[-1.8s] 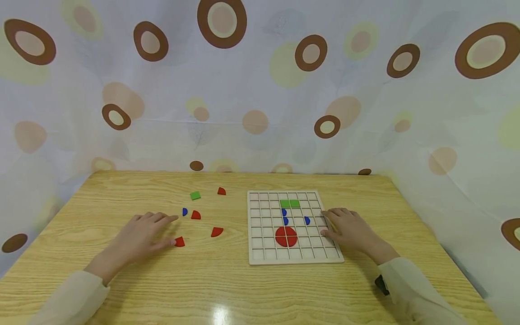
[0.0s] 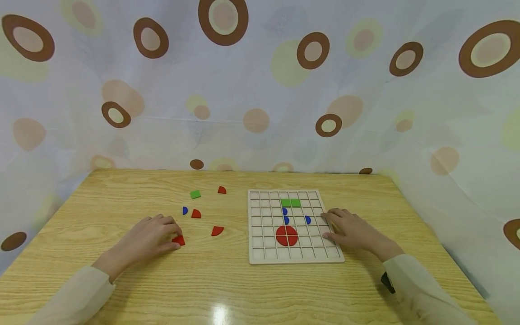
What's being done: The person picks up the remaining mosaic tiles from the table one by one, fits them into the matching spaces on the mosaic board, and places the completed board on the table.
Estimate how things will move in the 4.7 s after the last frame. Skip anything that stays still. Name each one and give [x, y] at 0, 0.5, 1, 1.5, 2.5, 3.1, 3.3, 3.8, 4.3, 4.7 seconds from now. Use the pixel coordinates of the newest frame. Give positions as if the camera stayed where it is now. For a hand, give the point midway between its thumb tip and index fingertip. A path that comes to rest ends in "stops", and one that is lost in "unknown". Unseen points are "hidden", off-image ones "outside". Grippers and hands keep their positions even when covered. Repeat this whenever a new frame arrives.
red quarter-circle tile: [180, 240] [179, 241] [180, 240] [183, 235] [213, 237] [239, 238] [246, 238] [267, 235] [284, 232] [299, 234]
left hand: [190, 240] [190, 240] [190, 240] [194, 234] [221, 235] [246, 236] [254, 236] [273, 234] [291, 230] [305, 232]

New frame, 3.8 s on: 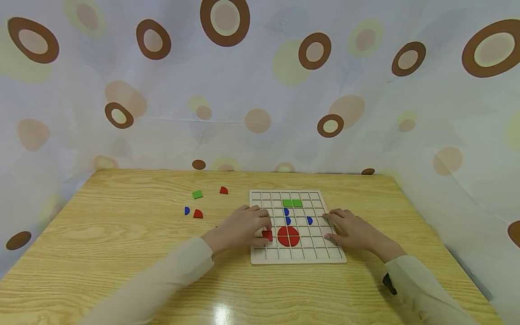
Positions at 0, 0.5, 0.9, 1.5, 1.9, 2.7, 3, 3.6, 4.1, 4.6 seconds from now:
red quarter-circle tile: [268, 236] [285, 232] [300, 234] [308, 238] stops
left hand: [275, 234] [293, 230] [306, 232] [312, 237] [312, 237] [312, 238] [313, 237] [312, 238] [309, 234] [294, 229]

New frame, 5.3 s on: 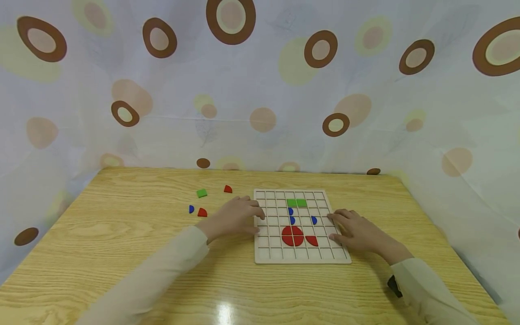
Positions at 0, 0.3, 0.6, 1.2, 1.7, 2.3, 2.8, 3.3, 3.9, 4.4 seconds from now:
red quarter-circle tile: [222, 230] [222, 230] [222, 230] [222, 230] [223, 229] [223, 228] [225, 228] [237, 227] [257, 229] [280, 233]
left hand: [268, 223] [257, 221] [246, 219] [234, 225] [231, 228] [229, 229] [231, 227] [243, 227] [262, 229] [284, 232]

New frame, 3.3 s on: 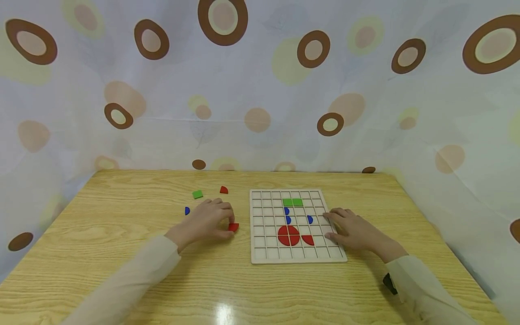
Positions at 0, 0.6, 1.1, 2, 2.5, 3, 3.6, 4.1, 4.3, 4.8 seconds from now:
red quarter-circle tile: [233, 227] [253, 229] [276, 233] [312, 235] [319, 239] stops
left hand: [239, 227] [259, 229] [280, 232] [314, 234] [320, 237] stops

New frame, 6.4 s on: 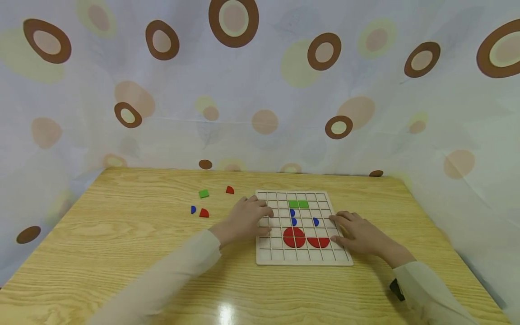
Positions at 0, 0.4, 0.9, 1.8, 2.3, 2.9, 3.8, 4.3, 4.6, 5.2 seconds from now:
red quarter-circle tile: [204, 214] [204, 214] [204, 214] [204, 214] [205, 214] [205, 213] [226, 214] [242, 218] [258, 220] [281, 224]
left hand: [277, 221] [254, 216] [230, 210] [215, 213] [214, 213] [214, 213] [234, 214] [249, 216] [264, 219] [286, 222]

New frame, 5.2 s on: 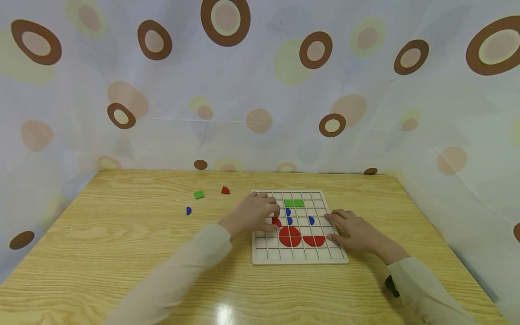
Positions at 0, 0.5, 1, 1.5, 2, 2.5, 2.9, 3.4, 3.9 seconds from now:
red quarter-circle tile: [276, 222] [295, 225] [309, 226] [316, 228] stops
left hand: [282, 220] [301, 224] [314, 227] [319, 227] stops

